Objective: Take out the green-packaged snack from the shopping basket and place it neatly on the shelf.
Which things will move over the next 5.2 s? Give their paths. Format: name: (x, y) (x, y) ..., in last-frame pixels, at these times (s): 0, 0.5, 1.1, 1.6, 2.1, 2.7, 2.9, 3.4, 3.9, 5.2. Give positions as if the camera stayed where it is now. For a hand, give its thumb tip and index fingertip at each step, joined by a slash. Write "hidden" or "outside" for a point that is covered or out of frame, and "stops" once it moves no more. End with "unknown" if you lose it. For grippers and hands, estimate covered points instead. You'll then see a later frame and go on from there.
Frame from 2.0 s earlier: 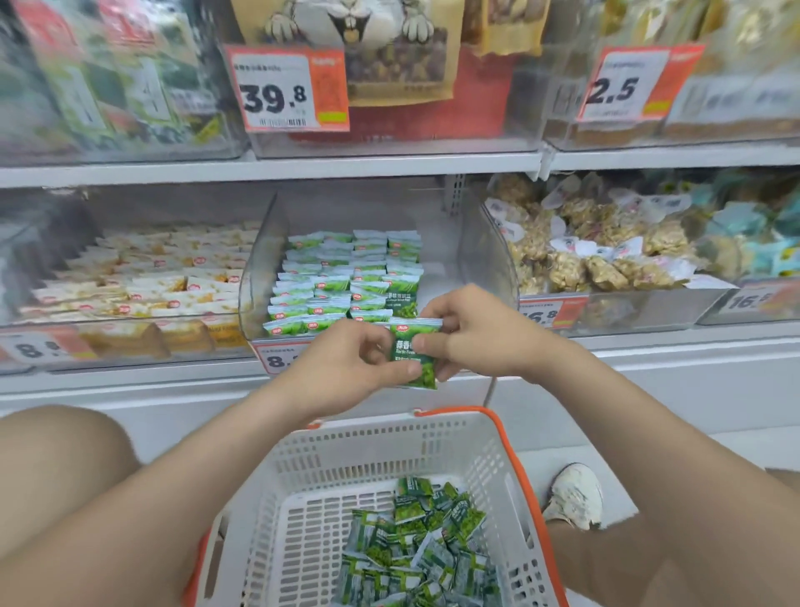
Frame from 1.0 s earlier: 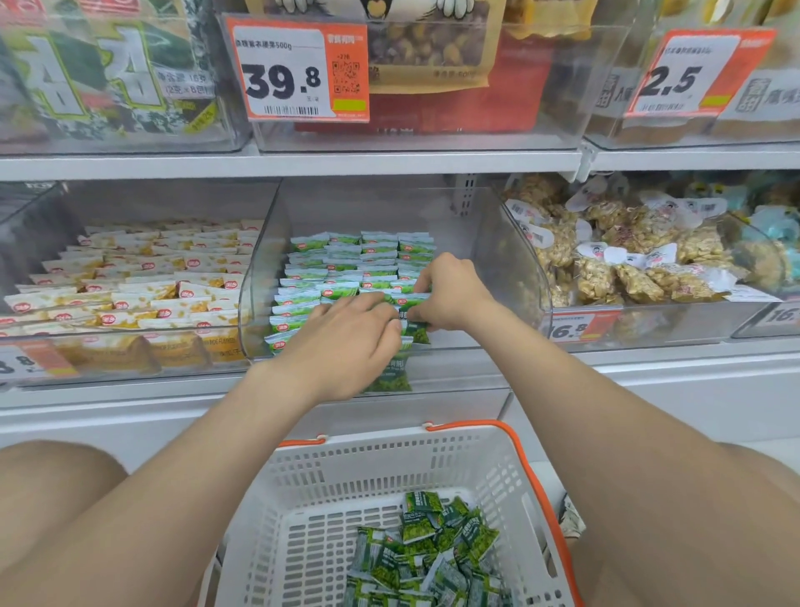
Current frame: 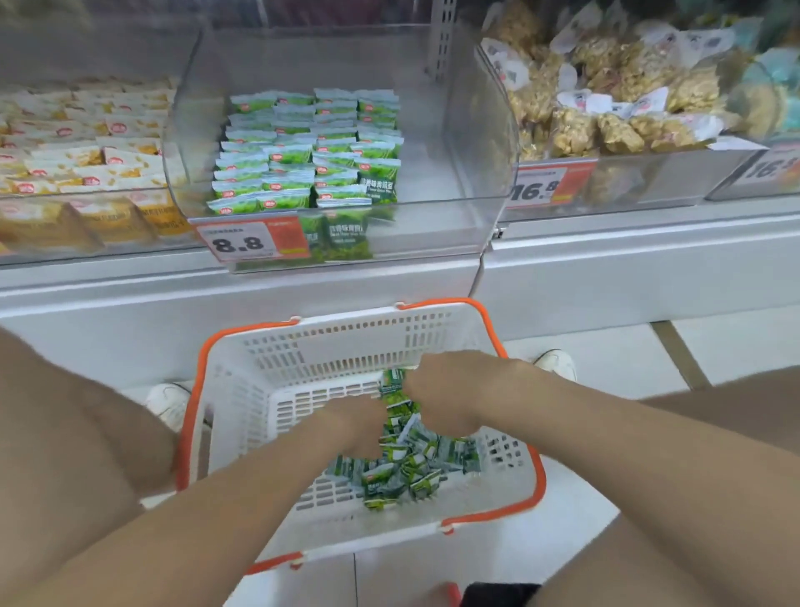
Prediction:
green snack packet: hidden hidden (401, 325) (396, 226) (380, 195) (380, 188) stops
green snack packet: hidden hidden hidden hidden hidden hidden hidden hidden (360, 458) (386, 203)
left hand: (369, 442)/(359, 442) (360, 462)/(360, 464) (389, 307)/(377, 305) (390, 256)/(362, 201) (350, 204)/(333, 217) (346, 206)/(322, 215) (362, 308)/(340, 311) (339, 436)/(338, 437) (368, 480)/(354, 477) (369, 235)/(361, 214)
right hand: (434, 399)/(432, 407) (432, 406)/(427, 412) (389, 303)/(398, 294) (385, 207)/(395, 211) (379, 191)/(386, 179) (396, 143)/(385, 146) (390, 287)/(390, 288) (416, 388)/(413, 395) (420, 395)/(418, 402) (385, 187)/(397, 197)

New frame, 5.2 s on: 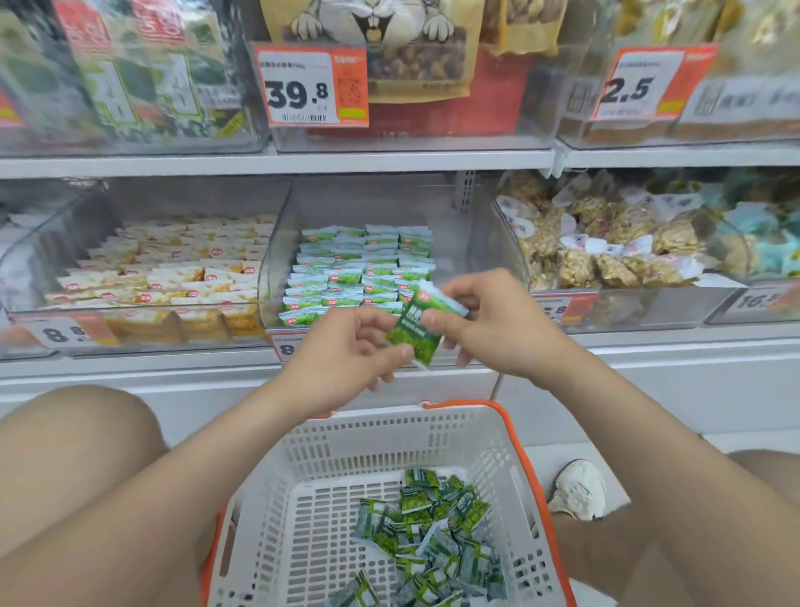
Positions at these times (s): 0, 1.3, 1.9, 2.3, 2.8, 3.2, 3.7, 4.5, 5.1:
green snack packet: (354, 592) (354, 592) (358, 602) (359, 606) (420, 482) (438, 371) (458, 281) (407, 304) hidden
left hand: (409, 349)/(402, 332) (394, 420)/(389, 421) (350, 599)/(370, 576) (345, 599)/(355, 583) (417, 458)/(415, 452) (427, 390)/(421, 366) (383, 316)/(398, 303) (379, 349)/(372, 336) (370, 350)/(365, 310)
right hand: (423, 314)/(432, 320) (431, 408)/(428, 416) (432, 514)/(431, 518) (434, 511)/(432, 518) (449, 500)/(409, 443) (429, 366)/(453, 373) (451, 275)/(457, 260) (418, 343)/(427, 314) (403, 325)/(438, 324)

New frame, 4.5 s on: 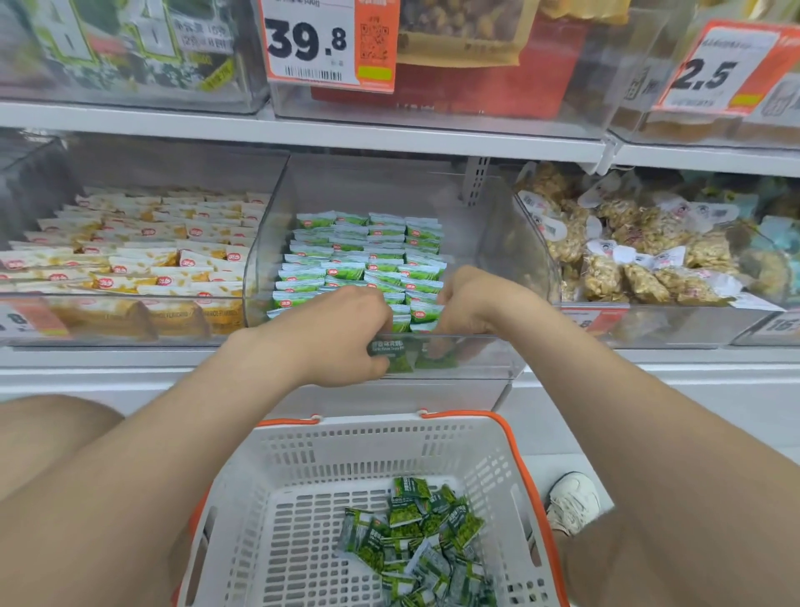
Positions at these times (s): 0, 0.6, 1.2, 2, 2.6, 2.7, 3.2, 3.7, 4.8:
green snack packet: hidden hidden hidden hidden (430, 510) (443, 506) (472, 401) (465, 246) (442, 228)
left hand: (384, 360)/(375, 343) (373, 359)/(368, 312) (408, 337)/(395, 316) (404, 601)/(402, 597) (421, 487)/(420, 492) (423, 469)/(428, 477) (443, 412)/(454, 411) (414, 298)/(402, 276) (413, 322)/(398, 267)
right hand: (429, 354)/(439, 321) (413, 334)/(451, 333) (442, 282)/(436, 295) (461, 543)/(458, 544) (460, 505)/(445, 479) (470, 541)/(428, 471) (452, 376)/(459, 383) (475, 252)/(484, 247) (476, 235)/(470, 217)

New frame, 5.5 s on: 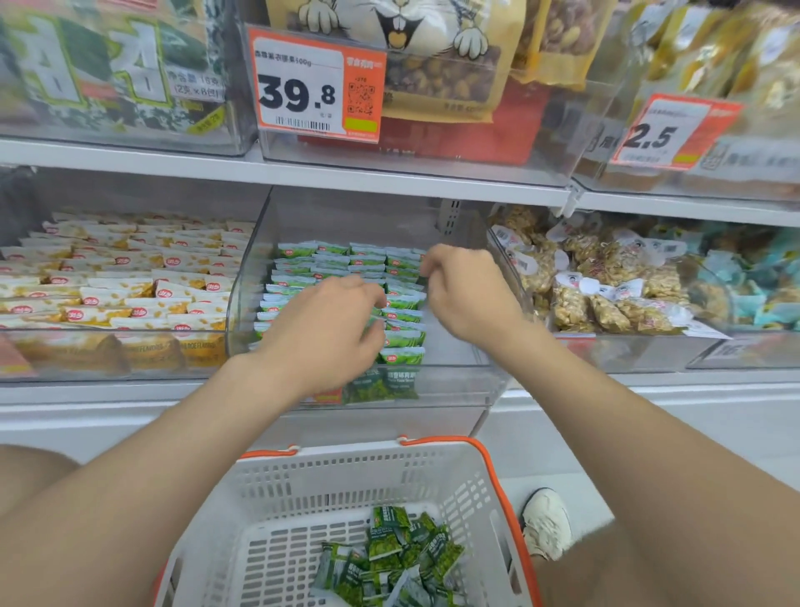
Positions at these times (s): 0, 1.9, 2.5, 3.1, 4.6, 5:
green snack packet: hidden (395, 513) (415, 350) (405, 287) (429, 267) (426, 273)
left hand: (384, 321)/(381, 308) (337, 501)/(348, 507) (436, 407)/(398, 356) (383, 307)/(380, 295) (391, 324)/(373, 319) (381, 475)/(351, 481)
right hand: (443, 273)/(426, 271) (378, 534)/(388, 508) (400, 354)/(414, 323) (414, 281)/(411, 283) (440, 277)/(444, 272) (436, 426)/(419, 440)

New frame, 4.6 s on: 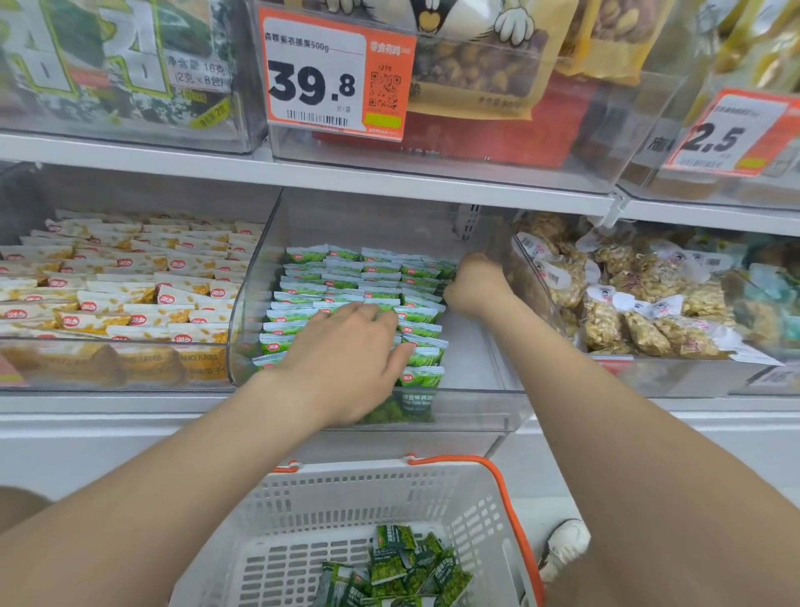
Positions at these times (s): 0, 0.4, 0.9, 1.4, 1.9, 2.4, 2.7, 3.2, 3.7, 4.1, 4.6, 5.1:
green snack packet: hidden hidden hidden hidden (395, 579) (455, 509) (450, 400) (449, 338) (455, 286) (445, 281) (445, 289) (452, 296)
left hand: (408, 340)/(387, 332) (393, 511)/(360, 516) (363, 578)/(359, 587) (398, 602)/(395, 575) (390, 606)/(395, 558) (443, 536)/(447, 492) (444, 433)/(442, 339) (452, 367)/(429, 338) (408, 352)/(392, 314) (406, 355)/(390, 319) (406, 337)/(385, 327) (422, 501)/(397, 500)
right hand: (459, 286)/(464, 282) (457, 461)/(437, 475) (471, 563)/(455, 563) (462, 576)/(450, 577) (466, 548)/(458, 553) (451, 461)/(447, 473) (470, 378)/(453, 384) (446, 326)/(457, 317) (488, 298)/(484, 281) (455, 288)/(445, 265) (460, 302)/(457, 293) (445, 467)/(447, 468)

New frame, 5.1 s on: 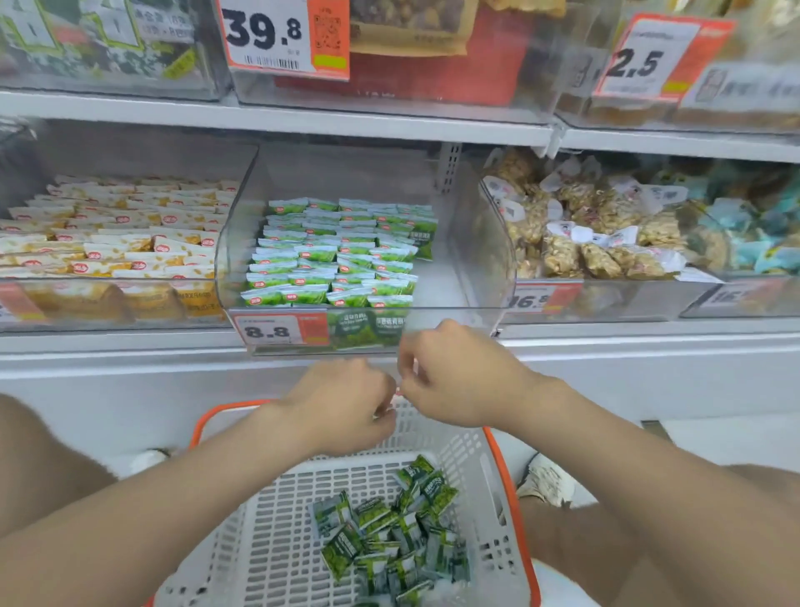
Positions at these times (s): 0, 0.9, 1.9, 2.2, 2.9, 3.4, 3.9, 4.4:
green snack packet: hidden (372, 499) (390, 309) (415, 247) (424, 242) (419, 242) (427, 246) (427, 246)
left hand: (393, 407)/(372, 408) (376, 510)/(379, 496) (392, 314)/(400, 329) (376, 264)/(371, 252) (380, 288)/(378, 271) (383, 287)/(372, 278) (375, 475)/(365, 481) (372, 539)/(387, 530)
right hand: (406, 371)/(410, 375) (431, 459)/(423, 464) (402, 305)/(402, 314) (421, 239)/(429, 258) (442, 238)/(449, 208) (437, 241)/(431, 238) (438, 461)/(449, 468) (429, 474)/(429, 481)

